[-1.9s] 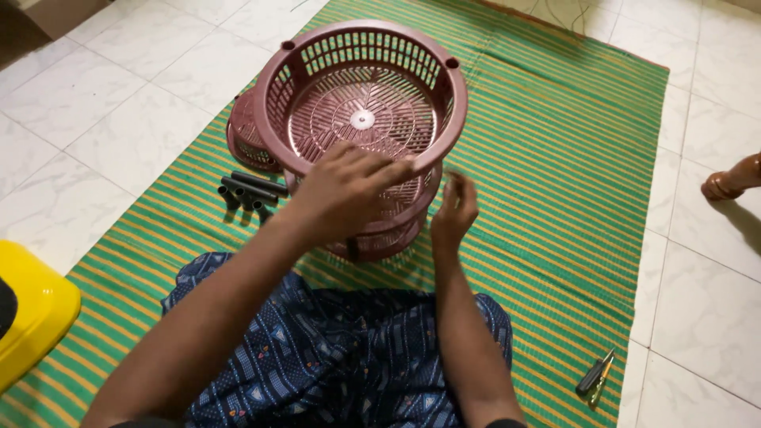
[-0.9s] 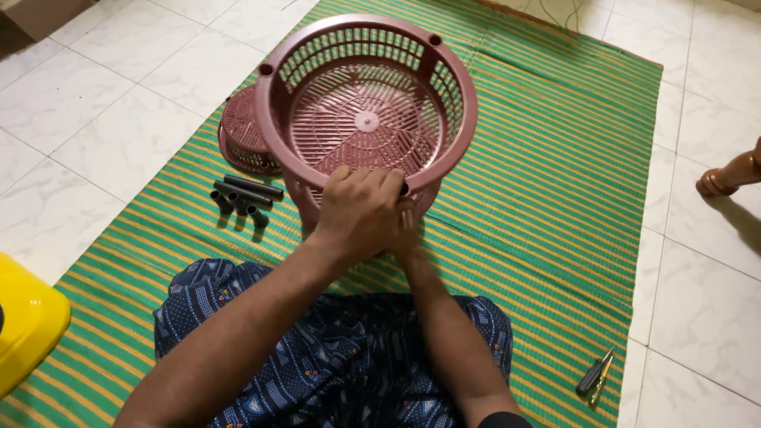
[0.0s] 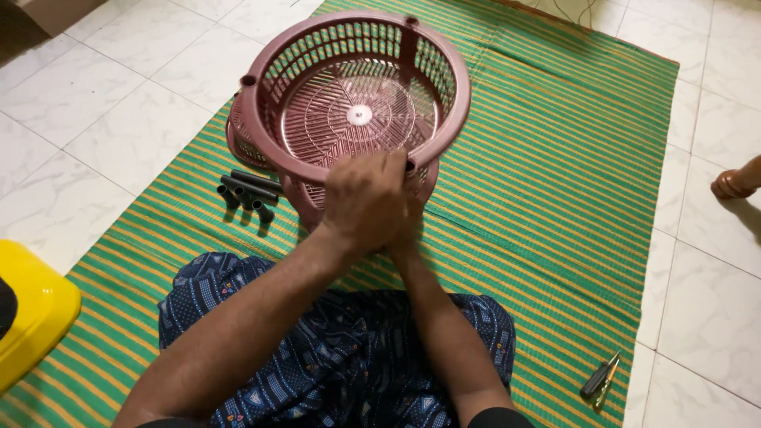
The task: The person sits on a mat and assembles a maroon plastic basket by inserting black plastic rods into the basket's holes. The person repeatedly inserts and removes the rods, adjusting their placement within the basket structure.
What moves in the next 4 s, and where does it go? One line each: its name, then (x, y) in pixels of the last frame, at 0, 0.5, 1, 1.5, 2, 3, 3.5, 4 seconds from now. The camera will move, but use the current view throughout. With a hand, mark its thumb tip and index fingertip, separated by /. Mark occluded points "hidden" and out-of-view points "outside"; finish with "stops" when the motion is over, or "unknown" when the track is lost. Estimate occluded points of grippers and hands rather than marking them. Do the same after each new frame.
maroon plastic basket: (359, 101) (363, 96) (363, 86) (408, 103) (390, 95) (379, 99) (394, 103) (390, 96)
maroon basket rack with black rods: (359, 202) (359, 203) (362, 191) (391, 208) (388, 196) (372, 198) (381, 202) (389, 195)
left hand: (411, 165)/(397, 158) (401, 200)/(396, 160) (278, 138)/(283, 119) (337, 190)/(360, 166) (329, 164)/(341, 154) (416, 191)/(419, 159) (402, 196)/(401, 174) (373, 169)/(372, 167)
right hand: (370, 205)/(386, 187) (382, 198)/(393, 190) (401, 200)/(409, 180) (470, 177)/(492, 160) (417, 202)/(457, 190) (392, 195)/(399, 179) (393, 201)/(396, 191) (401, 190)/(407, 182)

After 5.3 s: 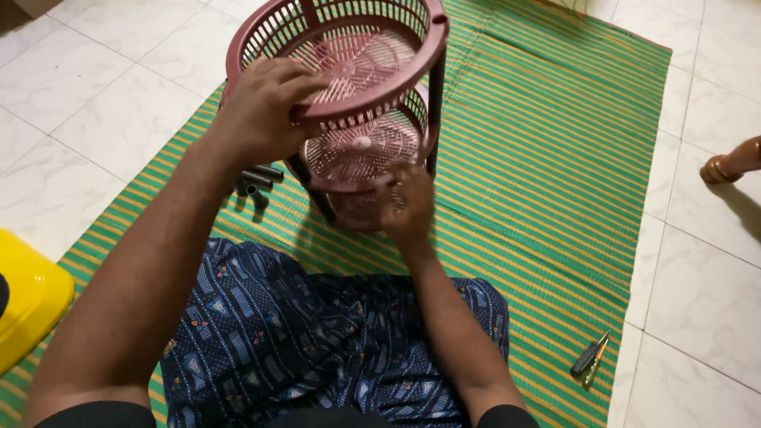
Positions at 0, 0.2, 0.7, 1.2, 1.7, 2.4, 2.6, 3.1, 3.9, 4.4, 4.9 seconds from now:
maroon plastic basket: (338, 53) (371, 82) (379, 91) (376, 91) (387, 79) (421, 64) (416, 69) (432, 72) (427, 72) (423, 0) (214, 64)
maroon basket rack with black rods: (364, 155) (369, 181) (380, 188) (379, 189) (388, 187) (390, 161) (387, 161) (407, 172) (417, 168) (421, 143) (413, 130)
left hand: (323, 138)/(329, 80) (309, 151)/(313, 120) (339, 161)/(328, 154) (312, 187)/(329, 121) (393, 172)/(408, 138) (308, 105)/(327, 69) (314, 96)/(329, 72) (382, 151)/(404, 122) (386, 156)/(403, 128) (406, 63)/(408, 17) (181, 64)/(182, 53)
right hand: (381, 183)/(392, 164) (332, 189)/(342, 169) (306, 197)/(317, 178) (308, 206)/(328, 196) (427, 189)/(433, 165) (369, 191)/(380, 164) (373, 196)/(367, 172) (405, 206)/(411, 170) (374, 164)/(372, 151) (379, 164)/(378, 149) (384, 153)/(383, 139)

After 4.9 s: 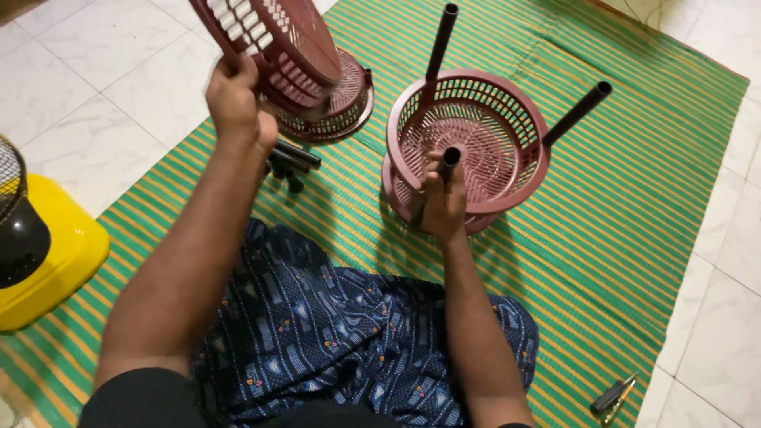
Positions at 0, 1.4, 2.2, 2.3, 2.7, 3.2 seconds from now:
maroon plastic basket: (274, 50) (319, 68) stops
maroon basket rack with black rods: (465, 152) (430, 129) (410, 154) (405, 150) (411, 166) (419, 168)
left hand: (246, 54)/(248, 43) (392, 168)/(384, 125) (344, 111)/(350, 113) (335, 101)/(346, 104) (366, 181)/(328, 145) (380, 196)/(344, 170)
right hand: (431, 171)/(432, 156) (413, 156)/(421, 152) (409, 201)/(430, 176) (460, 221)/(489, 200) (545, 213)/(548, 198) (483, 220)/(495, 200)

